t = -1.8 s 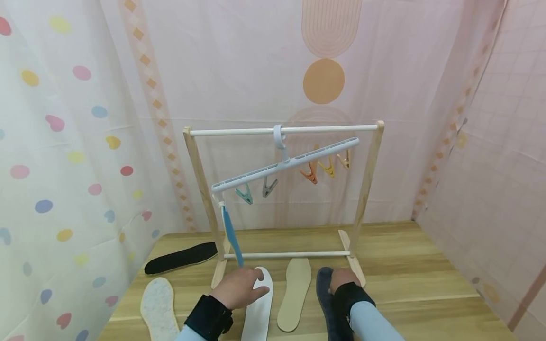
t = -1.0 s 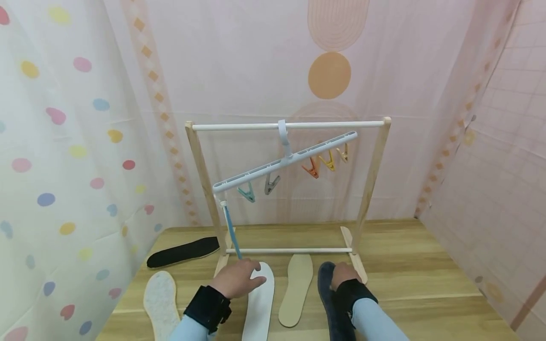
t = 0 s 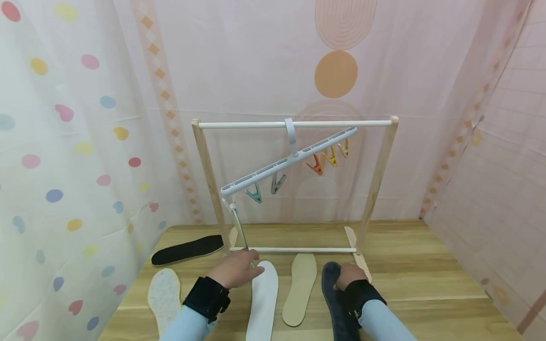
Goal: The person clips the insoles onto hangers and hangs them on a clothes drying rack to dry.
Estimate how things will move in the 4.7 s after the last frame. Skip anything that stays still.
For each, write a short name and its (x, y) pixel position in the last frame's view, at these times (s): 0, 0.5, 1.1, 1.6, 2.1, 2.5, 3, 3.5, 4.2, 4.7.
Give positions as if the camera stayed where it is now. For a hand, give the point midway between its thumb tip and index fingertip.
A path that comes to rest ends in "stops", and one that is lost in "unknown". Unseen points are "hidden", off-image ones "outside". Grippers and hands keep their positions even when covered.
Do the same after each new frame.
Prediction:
dark navy insole: (335, 302) (332, 303) (341, 302) (340, 304) (339, 299) (338, 290) (333, 281) (326, 276) (321, 273) (319, 266)
left hand: (249, 264) (249, 267) (253, 268) (253, 265) (256, 263) (257, 260) (258, 255) (255, 251) (253, 243) (251, 229)
right hand: (324, 280) (322, 281) (329, 277) (327, 274) (326, 267) (325, 257) (318, 248) (311, 245) (306, 244) (303, 240)

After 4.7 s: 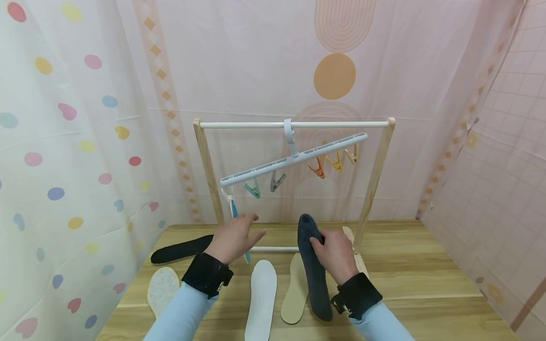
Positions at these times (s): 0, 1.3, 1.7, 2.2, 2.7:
dark navy insole: (314, 267) (294, 247) (288, 242) (284, 234) (282, 228)
left hand: (249, 225) (242, 190) (242, 192) (242, 188) (244, 183)
right hand: (300, 240) (282, 230) (277, 228) (273, 227) (272, 226)

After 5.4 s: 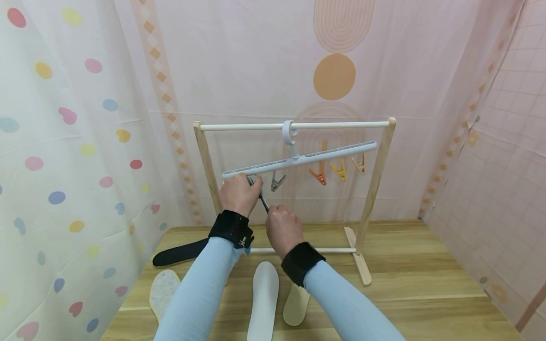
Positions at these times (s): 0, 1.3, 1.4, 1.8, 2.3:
dark navy insole: (265, 207) (265, 208) (264, 208) (263, 210) (260, 229)

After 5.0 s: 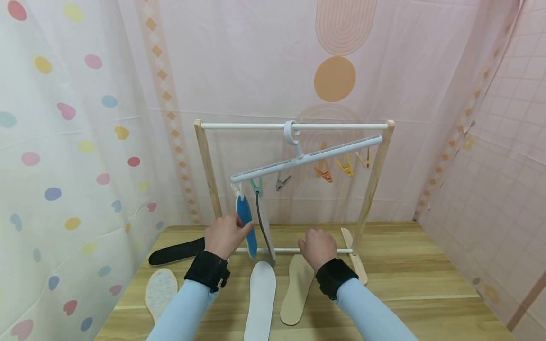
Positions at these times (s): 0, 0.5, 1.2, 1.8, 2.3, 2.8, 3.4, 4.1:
beige insole: (297, 289) (297, 289) (297, 289) (297, 289) (296, 289) (297, 291) (306, 296) (308, 296)
left hand: (236, 226) (237, 240) (245, 266) (249, 274) (249, 276) (251, 276) (253, 278) (253, 279)
right hand: (292, 243) (295, 249) (297, 265) (292, 269) (292, 275) (295, 278) (299, 279) (298, 274)

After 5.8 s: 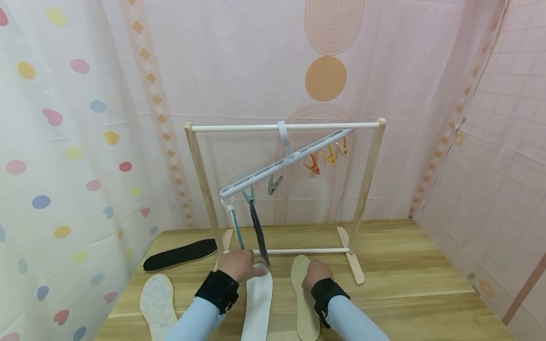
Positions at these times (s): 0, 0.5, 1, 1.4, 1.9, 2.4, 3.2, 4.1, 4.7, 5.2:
beige insole: (305, 297) (304, 297) (304, 298) (304, 298) (306, 298) (307, 293) (306, 281) (303, 270) (302, 265) (302, 262)
left hand: (247, 270) (246, 272) (246, 273) (245, 274) (244, 273) (244, 274) (245, 273) (249, 265) (252, 260) (253, 256)
right hand: (295, 277) (295, 276) (294, 276) (293, 277) (293, 275) (293, 269) (290, 258) (290, 253) (291, 249) (292, 246)

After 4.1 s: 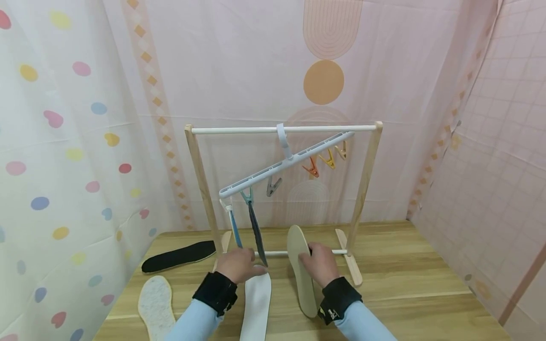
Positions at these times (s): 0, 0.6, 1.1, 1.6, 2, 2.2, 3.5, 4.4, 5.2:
beige insole: (302, 271) (301, 267) (301, 264) (301, 261) (300, 258) (301, 258) (297, 253) (296, 249) (295, 248)
left hand: (248, 266) (251, 262) (252, 258) (255, 254) (258, 249) (259, 246) (266, 207) (261, 196) (260, 192)
right hand: (289, 254) (290, 250) (291, 247) (291, 244) (290, 243) (290, 242) (286, 236) stops

